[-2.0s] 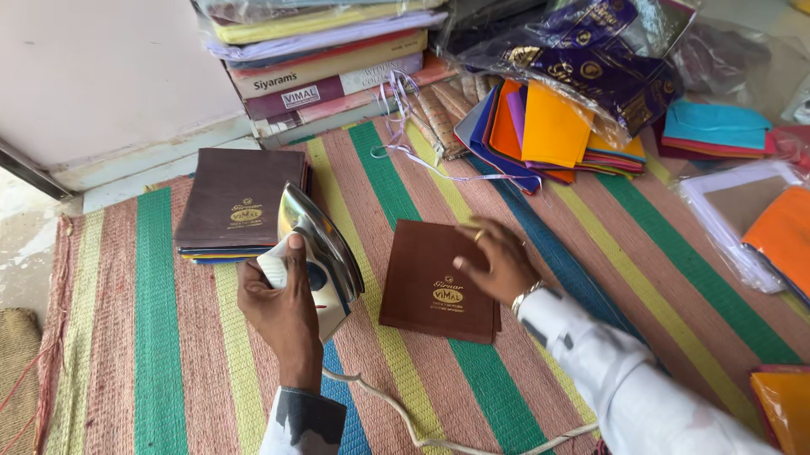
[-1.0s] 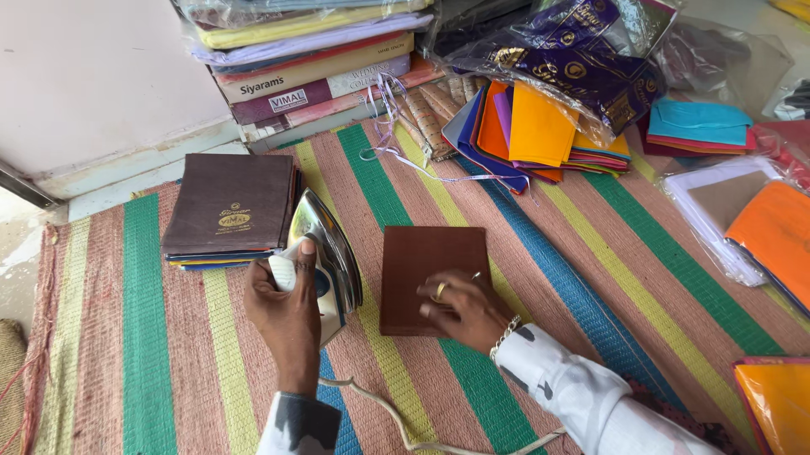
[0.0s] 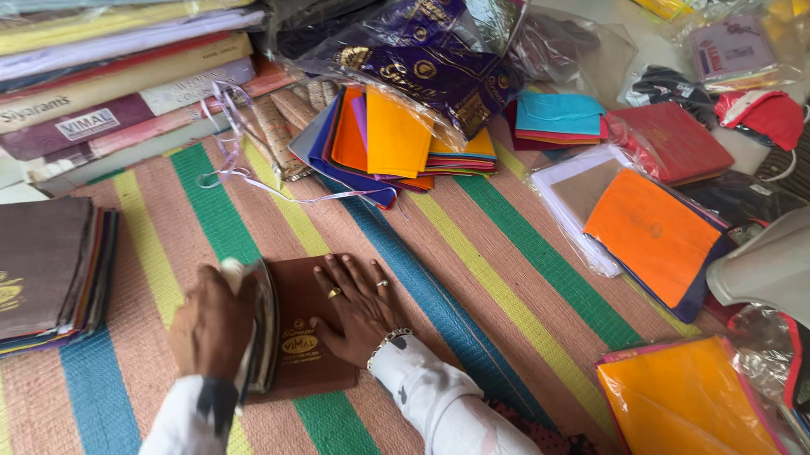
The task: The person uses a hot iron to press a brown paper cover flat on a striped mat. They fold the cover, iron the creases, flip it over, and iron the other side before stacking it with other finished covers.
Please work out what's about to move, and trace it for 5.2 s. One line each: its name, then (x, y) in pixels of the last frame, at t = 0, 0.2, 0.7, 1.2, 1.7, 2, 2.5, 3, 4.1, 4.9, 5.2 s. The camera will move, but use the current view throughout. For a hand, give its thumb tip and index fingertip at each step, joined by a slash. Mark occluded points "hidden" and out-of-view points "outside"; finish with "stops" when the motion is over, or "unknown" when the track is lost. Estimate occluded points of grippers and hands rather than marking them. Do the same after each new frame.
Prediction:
white and chrome electric iron: (249, 326) (249, 312) (242, 325) (237, 373) (261, 328) (273, 340) (312, 344) (325, 338) (133, 404) (152, 425) (240, 368)
brown paper cover with gold logo: (301, 326) (301, 324) (290, 332) (279, 339) (289, 334) (282, 338) (273, 336) (273, 336) (280, 327) (276, 346) (290, 329)
left hand: (254, 275)/(226, 286) (255, 256)/(222, 266) (245, 262)/(214, 275) (238, 313)/(215, 334) (262, 270)/(238, 282) (279, 279)/(256, 298) (326, 304)/(303, 316) (346, 299)/(323, 302) (118, 387)/(113, 425) (157, 390)/(142, 398) (249, 318)/(218, 319)
right hand: (314, 322)/(321, 265) (316, 324)/(322, 266) (309, 326)/(315, 267) (310, 326)/(315, 267) (317, 312)/(319, 261) (339, 295)/(334, 263) (370, 285)/(367, 252) (357, 276)/(356, 263) (290, 270)/(296, 257) (310, 370)/(311, 318) (317, 349)/(316, 301)

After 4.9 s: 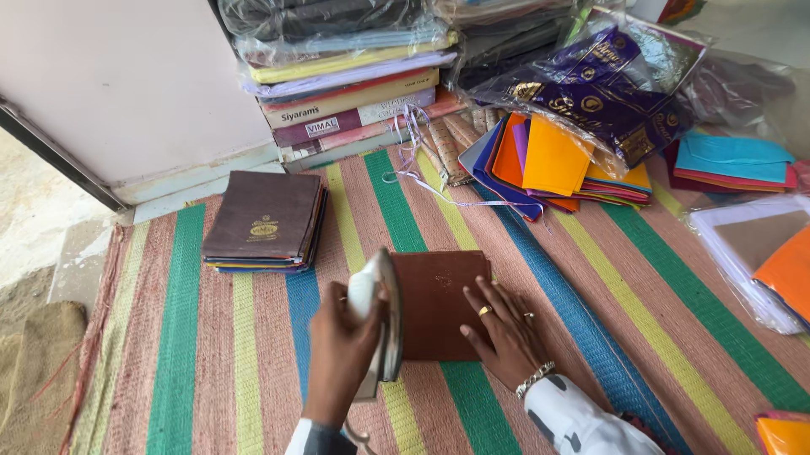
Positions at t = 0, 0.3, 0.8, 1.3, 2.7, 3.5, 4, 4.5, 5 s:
white and chrome electric iron: (376, 321) (416, 312) (417, 336) (437, 292) (521, 330) (653, 237) (648, 261) stops
left hand: (382, 298)/(365, 304) (427, 275)/(405, 271) (426, 298)/(405, 298) (444, 256)/(426, 257) (538, 287)/(500, 308) (631, 243)/(625, 245) (577, 283)/(572, 272) (433, 319)/(386, 302) (414, 315)/(397, 300)
right hand: (465, 329)/(470, 289) (470, 316)/(475, 277) (470, 317)/(477, 279) (486, 310)/(490, 269) (593, 299)/(586, 281) (631, 248)/(621, 243) (573, 281)/(559, 266) (496, 348)/(487, 312) (504, 348)/(497, 326)

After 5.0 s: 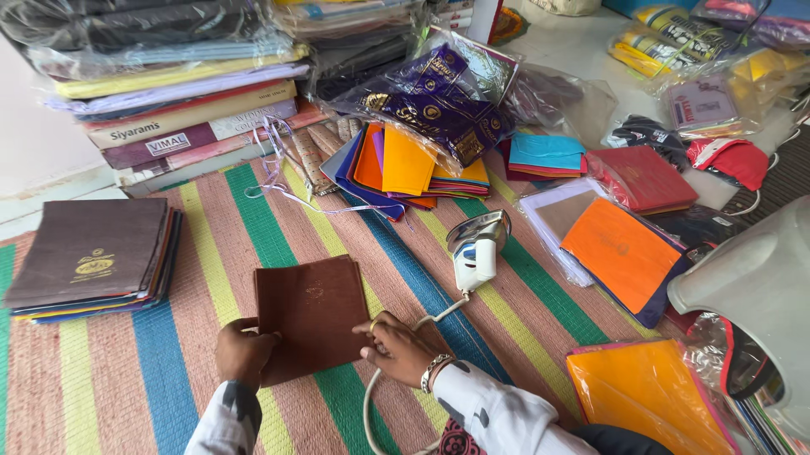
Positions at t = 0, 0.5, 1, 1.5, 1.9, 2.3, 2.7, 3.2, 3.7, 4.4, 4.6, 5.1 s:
brown paper cover with gold logo: (311, 317) (342, 248) (380, 290) (355, 304) (315, 335) (298, 352) (234, 397) (262, 369) (234, 356) (83, 247) stops
left hand: (277, 338)/(259, 325) (330, 305)/(327, 287) (400, 304)/(339, 238) (288, 296)/(268, 289) (250, 343)/(246, 322) (235, 346)/(234, 319) (241, 391)/(269, 359) (185, 361)/(199, 349) (179, 344)/(171, 331) (29, 259)/(19, 249) (25, 262)/(17, 250) (52, 263)/(29, 263)
right hand: (364, 353)/(358, 333) (400, 286)/(355, 283) (422, 283)/(374, 271) (408, 294)/(369, 281) (366, 346)/(362, 313) (344, 361)/(346, 337) (300, 396)/(328, 288) (302, 330)/(304, 310) (277, 347)/(295, 291) (151, 254)/(170, 213) (147, 253)/(155, 220) (122, 260)/(163, 224)

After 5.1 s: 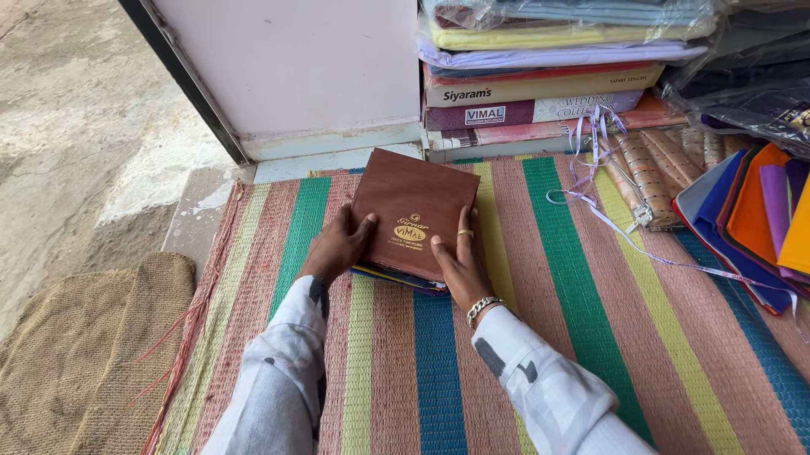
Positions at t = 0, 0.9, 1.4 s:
brown paper cover with gold logo: (413, 215) (414, 210) (437, 226)
left hand: (374, 216)/(349, 205) (423, 240)/(416, 217) (540, 287)/(524, 246)
right hand: (434, 237)/(470, 207) (432, 241)/(465, 204) (533, 315)/(545, 278)

